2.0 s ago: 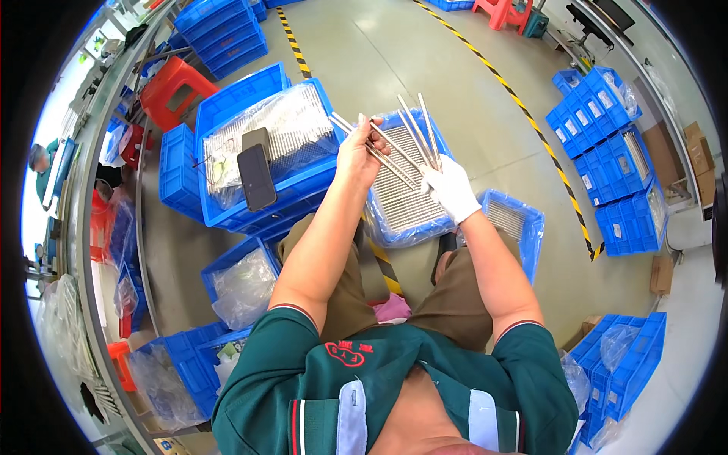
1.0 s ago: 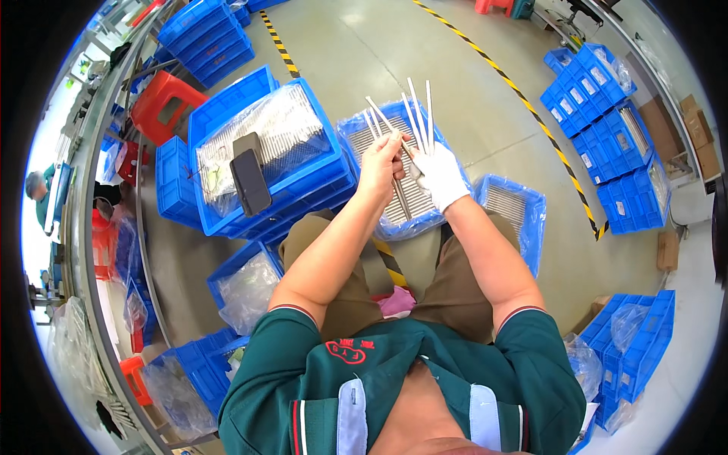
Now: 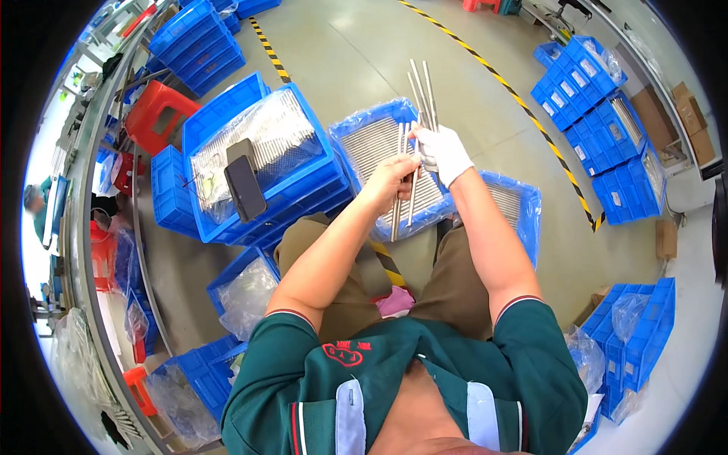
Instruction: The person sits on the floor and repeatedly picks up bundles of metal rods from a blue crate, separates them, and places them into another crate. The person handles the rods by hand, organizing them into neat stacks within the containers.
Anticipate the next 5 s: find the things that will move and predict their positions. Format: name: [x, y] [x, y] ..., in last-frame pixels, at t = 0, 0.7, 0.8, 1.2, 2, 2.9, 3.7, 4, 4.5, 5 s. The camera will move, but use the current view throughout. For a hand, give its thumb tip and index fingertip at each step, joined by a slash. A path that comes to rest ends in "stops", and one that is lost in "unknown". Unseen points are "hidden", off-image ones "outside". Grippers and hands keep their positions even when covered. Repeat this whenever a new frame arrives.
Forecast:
bundle of metal rods: [413, 154] [403, 165] [401, 166] [377, 152] [377, 153] [410, 179] [400, 180] [387, 171] [360, 155] [381, 165]
left hand: [416, 157]/[417, 171] [399, 151]/[410, 168] [400, 152]/[412, 167] [360, 127]/[371, 134] [354, 121]/[367, 125] [419, 160]/[423, 173] [400, 152]/[410, 167] [389, 140]/[397, 151] [346, 117]/[360, 123] [385, 132]/[395, 136]
right hand: [414, 130]/[414, 138] [404, 144]/[402, 147] [401, 147]/[397, 148] [415, 143]/[413, 151] [405, 156]/[406, 159] [412, 128]/[417, 141] [396, 139]/[402, 151] [405, 133]/[407, 143] [412, 162]/[411, 168] [410, 154]/[407, 148]

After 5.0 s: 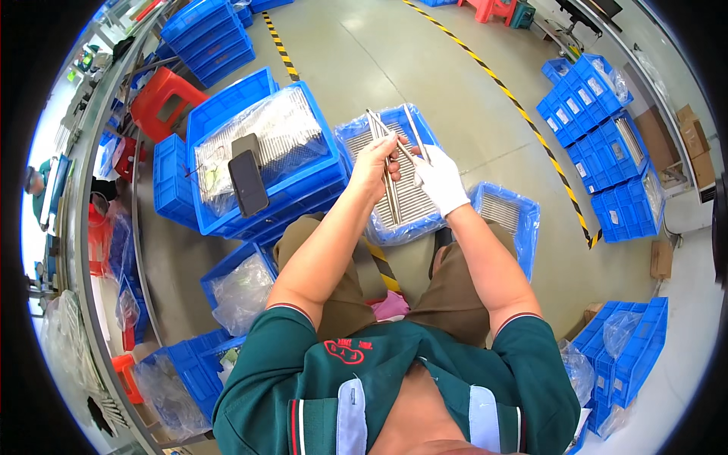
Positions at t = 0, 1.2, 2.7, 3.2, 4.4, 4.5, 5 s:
bundle of metal rods: [387, 168] [403, 177] [389, 169] [403, 186] [400, 186] [396, 182] [394, 163]
left hand: [393, 137]/[402, 141] [404, 146]/[414, 158] [386, 132]/[398, 141] [407, 149]/[414, 158] [397, 147]/[408, 161] [397, 146]/[407, 159] [391, 132]/[402, 144]
right hand: [416, 160]/[413, 154] [420, 145]/[423, 154] [411, 165]/[410, 144] [414, 152]/[410, 142] [413, 154]/[414, 155] [410, 153]/[408, 154] [400, 178]/[394, 192]

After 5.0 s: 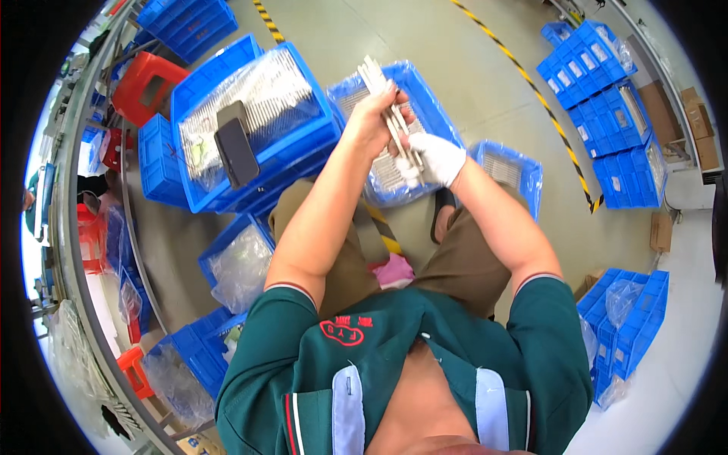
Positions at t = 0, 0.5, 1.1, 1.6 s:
bundle of metal rods: [394, 119] [460, 72] [410, 141] [386, 149]
small metal ring gauge: hidden [356, 64] [327, 86] [336, 94]
left hand: [389, 87]/[401, 100] [343, 59]/[362, 67] [315, 85]/[337, 94] [321, 88]/[344, 107]
right hand: [400, 135]/[394, 151] [454, 104]/[464, 110] [433, 140]/[436, 135] [401, 152]/[399, 135]

